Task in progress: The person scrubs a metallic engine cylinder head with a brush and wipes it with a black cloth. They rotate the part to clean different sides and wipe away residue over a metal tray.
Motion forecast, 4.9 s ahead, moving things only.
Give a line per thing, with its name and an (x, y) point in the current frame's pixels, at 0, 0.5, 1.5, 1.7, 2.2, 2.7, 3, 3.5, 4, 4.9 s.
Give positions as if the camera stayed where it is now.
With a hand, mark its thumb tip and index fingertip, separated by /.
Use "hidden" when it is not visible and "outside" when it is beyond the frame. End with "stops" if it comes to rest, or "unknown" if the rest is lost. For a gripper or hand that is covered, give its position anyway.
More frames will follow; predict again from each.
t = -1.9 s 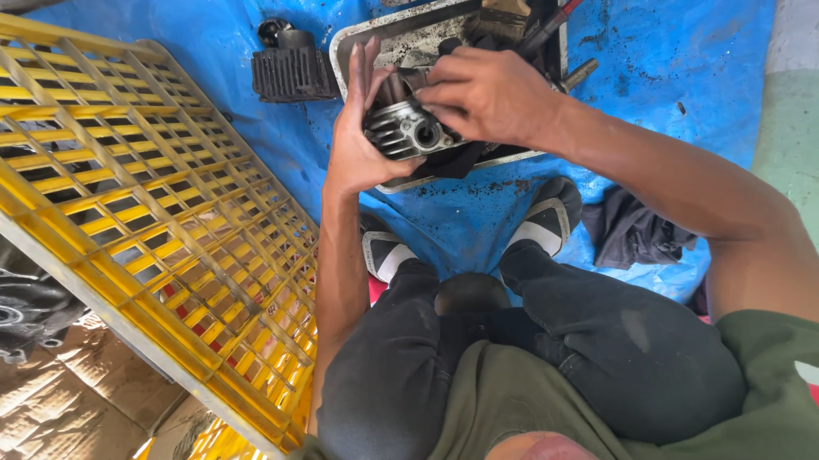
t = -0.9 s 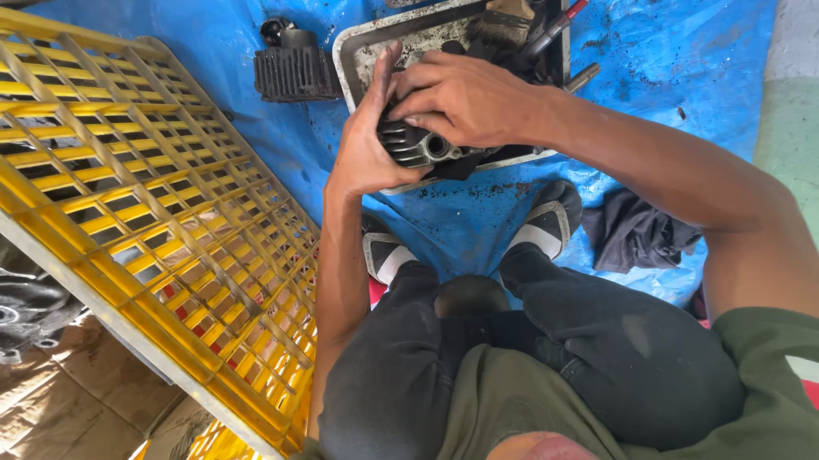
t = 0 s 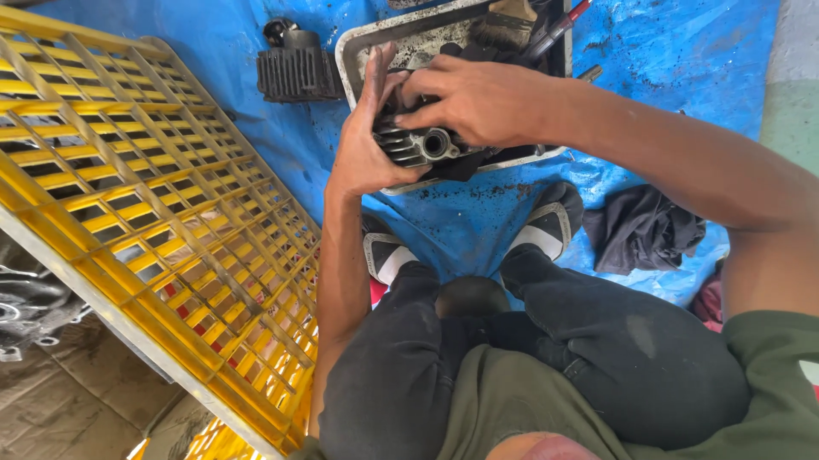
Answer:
finned metal engine cylinder head: (417, 138) (425, 144) (420, 127) (415, 125) (412, 123) (414, 125) (420, 126) (419, 120) (407, 124) (421, 124)
left hand: (425, 170)/(373, 48) (434, 170)/(397, 48) (423, 160)/(359, 35) (419, 160)/(351, 34) (414, 155)/(353, 34) (413, 157)/(377, 41) (419, 158)/(388, 51) (415, 157)/(373, 43) (415, 158)/(378, 45) (417, 158)/(385, 52)
right hand: (455, 128)/(401, 125) (417, 130)/(396, 122) (417, 106)/(386, 97) (440, 108)/(409, 109) (428, 114)/(401, 101) (419, 114)/(400, 104) (448, 105)/(419, 104) (464, 90)/(446, 87) (434, 136)/(417, 82) (476, 96)/(457, 90)

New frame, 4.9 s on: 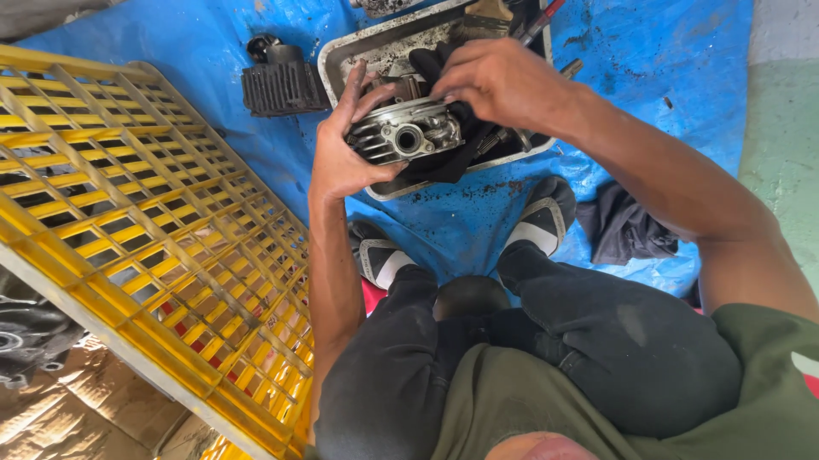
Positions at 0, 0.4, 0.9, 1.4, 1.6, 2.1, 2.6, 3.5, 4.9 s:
right hand: (457, 97)/(437, 93) (443, 100)/(424, 93) (439, 102)/(414, 95) (416, 99)/(407, 85) (427, 104)/(410, 91) (448, 116)/(413, 101) (444, 112)/(411, 100) (485, 105)/(456, 98) (459, 99)/(440, 95)

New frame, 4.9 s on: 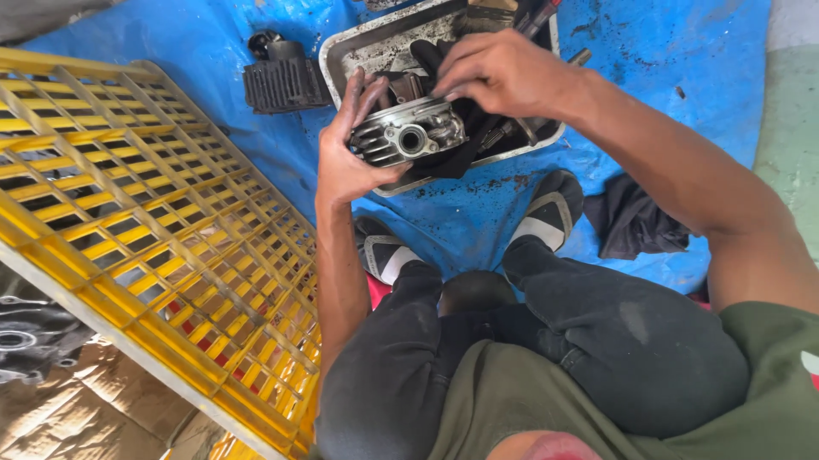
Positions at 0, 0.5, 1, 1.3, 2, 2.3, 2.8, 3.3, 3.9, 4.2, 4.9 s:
finned metal engine cylinder head: (407, 130) (403, 131) (403, 126) (395, 122) (398, 120) (398, 116) (399, 117) (401, 120) (402, 120) (403, 126) (399, 135)
left hand: (410, 164)/(357, 66) (408, 163)/(341, 57) (406, 161)/(344, 61) (394, 157)/(335, 55) (396, 157)/(339, 56) (398, 155)/(335, 56) (403, 154)/(358, 64) (409, 158)/(377, 92) (409, 159)/(377, 94) (412, 160)/(380, 100) (414, 163)/(390, 107)
right hand: (460, 94)/(440, 91) (436, 105)/(412, 100) (451, 98)/(428, 89) (451, 114)/(409, 101) (479, 82)/(459, 63) (501, 94)/(467, 81) (462, 105)/(445, 92) (457, 104)/(450, 95) (458, 103)/(450, 91) (463, 109)/(451, 100) (431, 129)/(421, 117)

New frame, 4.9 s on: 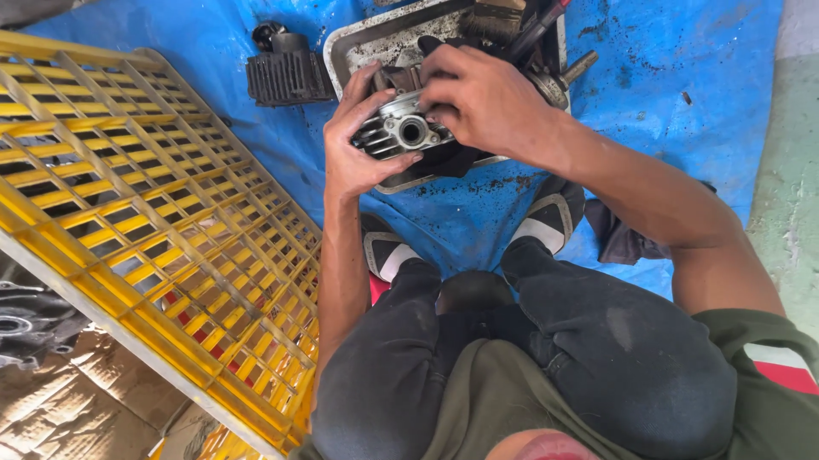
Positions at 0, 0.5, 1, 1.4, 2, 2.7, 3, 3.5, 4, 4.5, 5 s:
finned metal engine cylinder head: (404, 124) (399, 120) (398, 118) (400, 122) (396, 112) (378, 125) (385, 127) (385, 127) (380, 128) (384, 133) (383, 123)
left hand: (418, 154)/(396, 94) (413, 151)/(389, 87) (413, 152)/(387, 86) (404, 160)/(396, 90) (367, 77)/(373, 62) (342, 87)/(376, 81) (352, 101)/(376, 99) (352, 102)/(380, 99) (343, 98)/(376, 97) (339, 103)/(381, 82) (340, 99)/(356, 33)
right hand: (438, 119)/(428, 106) (428, 108)/(422, 86) (438, 123)/(419, 106) (451, 142)/(425, 125) (452, 119)/(404, 107) (433, 138)/(393, 121) (437, 152)/(408, 147) (440, 154)/(409, 146) (414, 136)/(396, 125) (405, 135)/(386, 125) (417, 138)/(370, 133)

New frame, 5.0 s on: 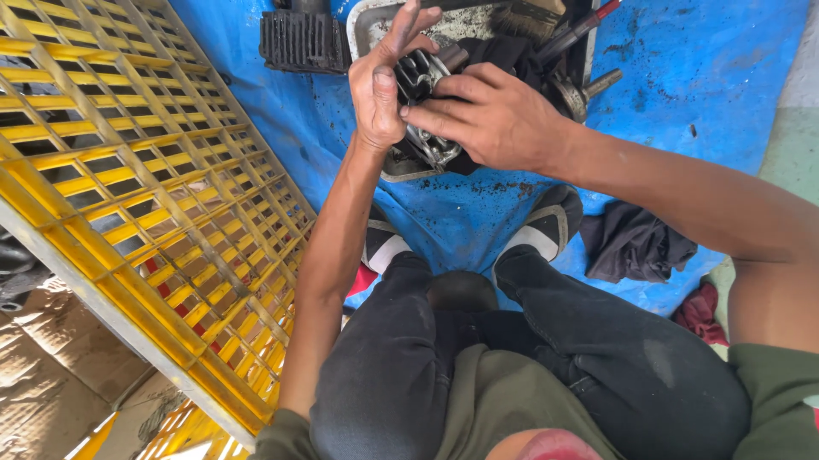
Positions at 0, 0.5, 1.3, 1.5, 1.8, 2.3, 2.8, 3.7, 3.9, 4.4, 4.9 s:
finned metal engine cylinder head: (424, 105) (432, 113) (432, 111) (429, 107) (432, 109) (428, 101) (437, 116) (434, 108) stops
small black scrubbing cloth: hidden (445, 93) hidden hidden hidden hidden (444, 94) hidden hidden (427, 106) (429, 96)
left hand: (384, 70)/(410, 0) (380, 67)/outside (381, 74)/(414, 2) (374, 68)/outside (372, 67)/outside (368, 57)/outside (384, 53)/outside (380, 46)/outside (376, 47)/outside (374, 49)/outside (373, 45)/outside
right hand: (453, 126)/(407, 113) (452, 105)/(430, 50) (455, 135)/(411, 112) (452, 126)/(408, 109) (479, 129)/(422, 110) (456, 130)/(415, 101) (443, 115)/(421, 71) (461, 123)/(406, 101) (458, 115)/(412, 74) (460, 111)/(410, 88) (459, 105)/(436, 58)

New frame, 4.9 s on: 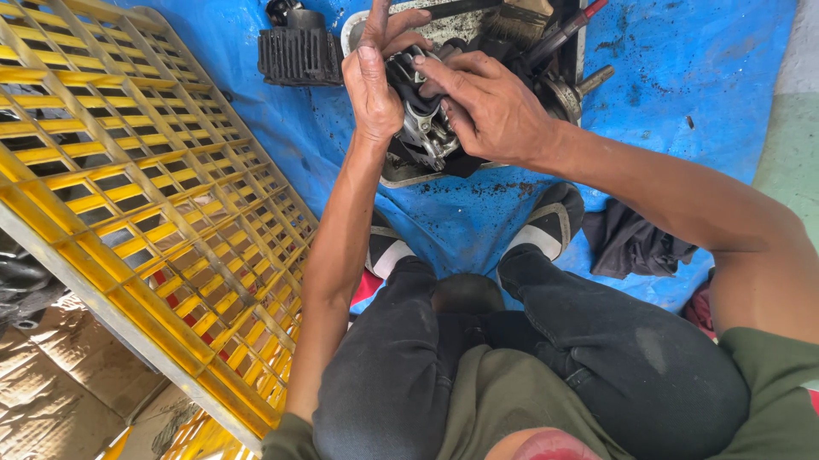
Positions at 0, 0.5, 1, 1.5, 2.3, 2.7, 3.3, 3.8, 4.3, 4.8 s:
small black scrubbing cloth: (420, 98) (423, 101) (426, 103) (430, 105) hidden hidden hidden hidden (449, 68) (445, 98)
left hand: (363, 52)/outside (365, 49)/outside (365, 47)/outside (368, 48)/outside (361, 52)/outside (361, 48)/outside (367, 43)/outside (359, 48)/outside (345, 50)/outside (373, 31)/outside
right hand: (450, 106)/(424, 62) (451, 117)/(397, 96) (442, 109)/(387, 87) (462, 116)/(400, 56) (459, 130)/(415, 82) (465, 137)/(411, 79) (443, 133)/(400, 70) (440, 115)/(384, 67) (451, 90)/(422, 34) (465, 106)/(429, 82)

